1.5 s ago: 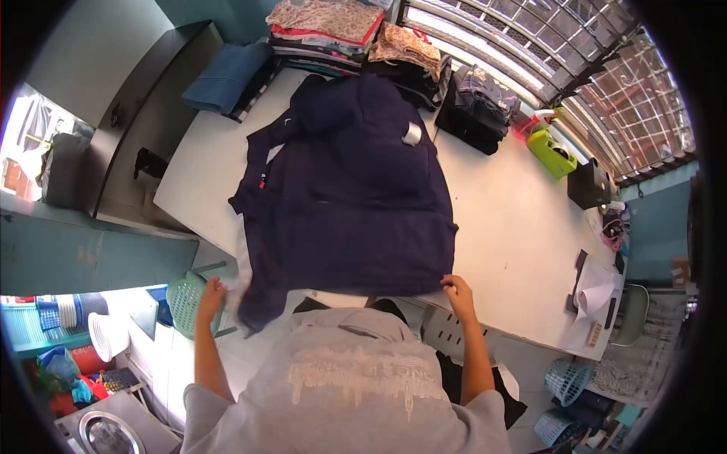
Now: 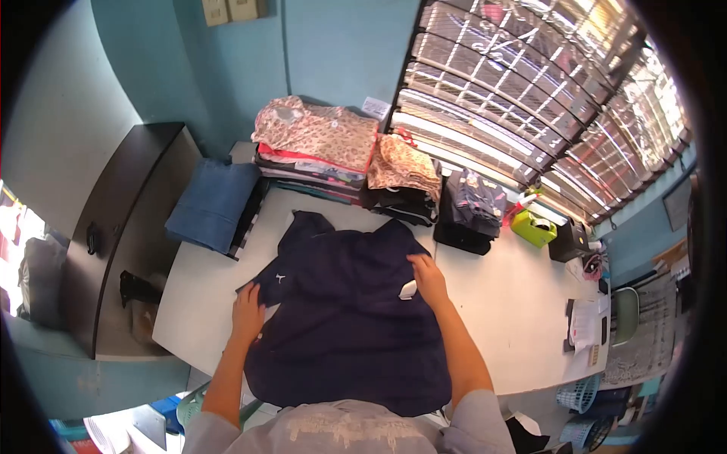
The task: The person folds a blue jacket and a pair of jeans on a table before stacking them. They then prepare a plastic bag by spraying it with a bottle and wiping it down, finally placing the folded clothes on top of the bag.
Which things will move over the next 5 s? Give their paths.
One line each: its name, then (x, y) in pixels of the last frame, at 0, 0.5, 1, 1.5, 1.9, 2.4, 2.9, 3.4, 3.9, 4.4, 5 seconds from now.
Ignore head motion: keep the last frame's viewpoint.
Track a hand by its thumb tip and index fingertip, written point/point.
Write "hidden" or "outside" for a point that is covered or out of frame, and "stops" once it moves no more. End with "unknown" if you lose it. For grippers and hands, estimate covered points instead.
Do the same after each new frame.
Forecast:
navy jacket with white stripes: (346, 312) (340, 312) (364, 337) (364, 342) (359, 340) (365, 334) (362, 327) (366, 326) (363, 329) (368, 332) (354, 336)
left hand: (262, 307)/(257, 286) (256, 285)/(255, 277) (260, 361)/(264, 352) (260, 349)/(262, 340) (294, 233)/(277, 230) (301, 225)/(299, 227) (270, 190)/(271, 186) (307, 215)/(310, 199) (341, 274)/(336, 270) (336, 264)/(337, 250) (270, 315)/(266, 302)
right hand: (417, 268)/(411, 259) (392, 239)/(388, 233) (459, 351)/(457, 344) (466, 347)/(466, 339) (457, 287)/(457, 295) (450, 290)/(454, 294) (469, 286)/(467, 291) (469, 283)/(471, 286) (464, 288)/(469, 286) (468, 288)/(472, 287) (438, 334)/(449, 319)

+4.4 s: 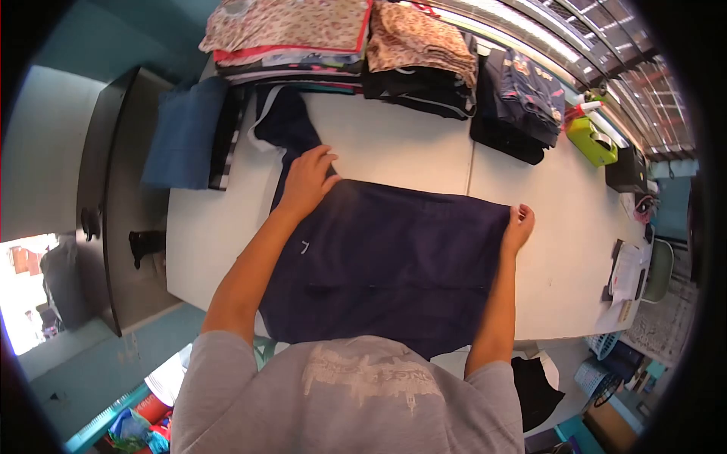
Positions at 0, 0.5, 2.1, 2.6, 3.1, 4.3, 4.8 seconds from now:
navy jacket with white stripes: (381, 267) (363, 274) (391, 219) hidden hidden (427, 237) (423, 237)
left hand: (332, 181)/(331, 163) (263, 255)/(256, 240) (327, 196)/(314, 170) unknown
right hand: (513, 210)/(518, 208) (470, 269)/(486, 251) (508, 241)/(520, 226) unknown

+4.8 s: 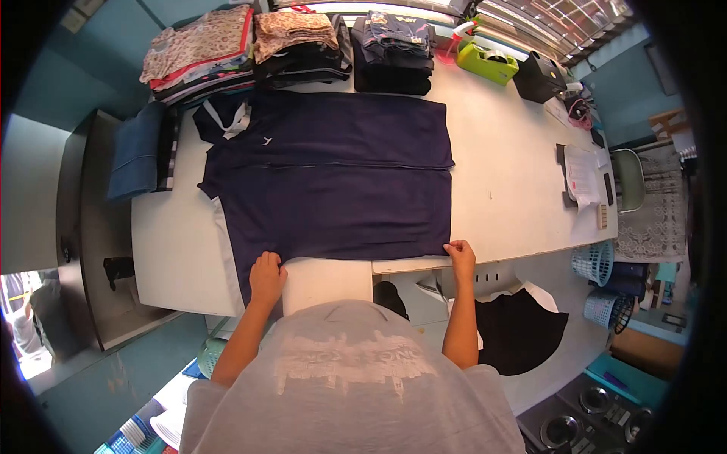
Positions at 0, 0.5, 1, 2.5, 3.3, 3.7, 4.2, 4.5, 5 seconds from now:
navy jacket with white stripes: (329, 176) (339, 182) (317, 186) (320, 143) (327, 147) (328, 149) (326, 148) (320, 177) (300, 209)
left hand: (282, 268)/(278, 262) (270, 274)/(271, 266) (240, 312)/(218, 305) (207, 95)/(214, 96) (210, 175)/(209, 178) (222, 193)/(212, 186) (247, 162)/(241, 147) (241, 203)/(232, 187) (231, 209)/(219, 199)
right hand: (446, 245)/(451, 244) (460, 251)/(464, 249) (443, 269)/(453, 249) (455, 162)/(454, 161) (454, 168)/(455, 169) (458, 172)/(460, 178) (415, 155)/(429, 140) (411, 177)/(424, 159) (403, 190)/(407, 179)

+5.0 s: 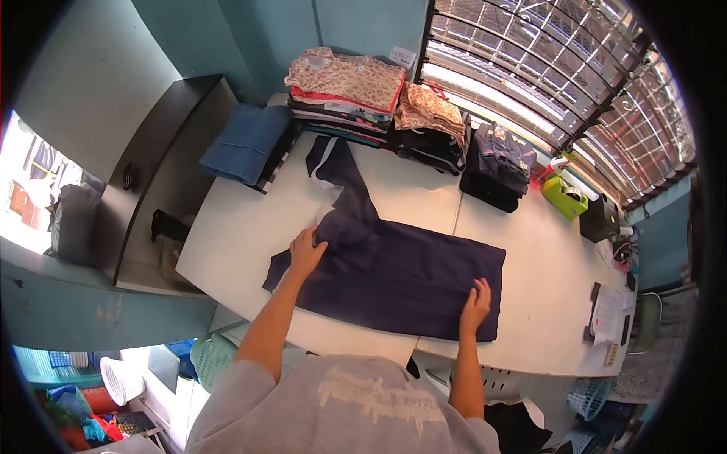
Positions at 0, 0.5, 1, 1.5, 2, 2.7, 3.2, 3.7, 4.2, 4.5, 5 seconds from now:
navy jacket with white stripes: (386, 272) (385, 273) (386, 272) (395, 282) (419, 283) (407, 282) (400, 276) (393, 276) (401, 271) (407, 268) (388, 288)
left hand: (323, 243)/(315, 229) (329, 222)/(332, 224) (319, 237)/(329, 238) (289, 276)/(300, 282) (294, 280)/(296, 281) (284, 293)/(285, 292) (325, 290)/(323, 291) (353, 261)/(350, 240) (329, 191)/(324, 189) (337, 190)/(335, 186) (287, 257)/(291, 250)
right hand: (473, 289)/(478, 281) (355, 272)/(349, 275) (360, 270)/(356, 263) (486, 273)/(488, 262) (525, 294)/(523, 290) (525, 309)/(522, 313) (508, 307)/(516, 301) (499, 291)/(510, 283) (495, 254)/(499, 246) (501, 254)/(504, 250) (505, 321)/(507, 315)

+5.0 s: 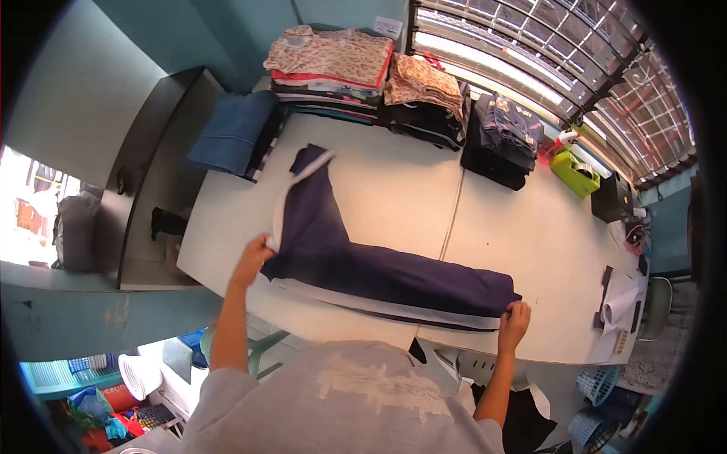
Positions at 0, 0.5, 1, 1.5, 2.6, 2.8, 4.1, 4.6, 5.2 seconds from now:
navy jacket with white stripes: (381, 278) (385, 283) (381, 273) (371, 272) (374, 297) (393, 290) (416, 289) (419, 290) (408, 287)
left hand: (276, 249)/(279, 242) (275, 279)/(278, 271) (321, 196)/(317, 181) (323, 171)/(317, 168) (309, 272)/(320, 268) (291, 245)/(302, 241) (312, 236)/(309, 227) (403, 307)/(411, 285) (406, 312)/(415, 289)
right hand: (509, 311)/(512, 304) (503, 326)/(503, 319) (524, 337)/(420, 317) (522, 301)/(362, 261) (367, 410)/(377, 398) (379, 421)/(399, 409) (515, 300)/(518, 300) (497, 329)/(500, 335) (493, 312)/(496, 310)

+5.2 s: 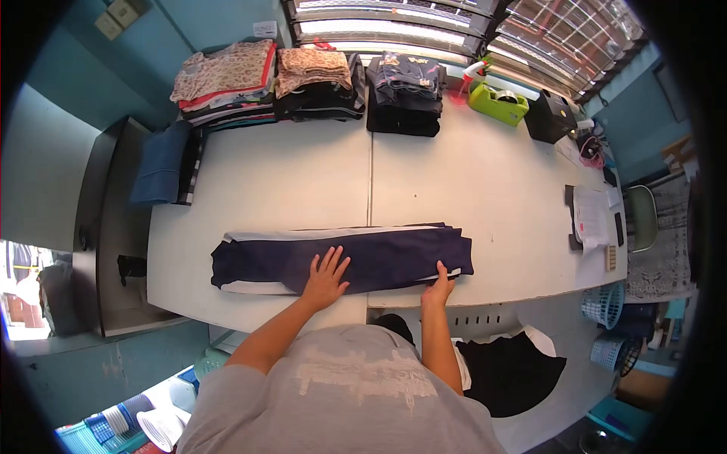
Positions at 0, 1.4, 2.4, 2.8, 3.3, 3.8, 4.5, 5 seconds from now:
navy jacket with white stripes: (341, 259) (320, 261) (318, 261) (317, 262) (309, 261) (298, 263) (282, 265) (275, 266)
left hand: (347, 283)/(347, 258) (368, 251)/(373, 247) (392, 267)/(375, 247) (404, 257)/(370, 244) (382, 246)/(362, 235) (276, 267)/(282, 252) (241, 268)/(244, 257) (230, 242)/(227, 244)
right hand: (440, 261)/(446, 258) (388, 279)/(380, 265) (384, 263)/(394, 239) (401, 265)/(403, 252) (346, 310)/(337, 299) (318, 269)/(324, 249) (302, 289)/(302, 274) (307, 224)/(308, 220)

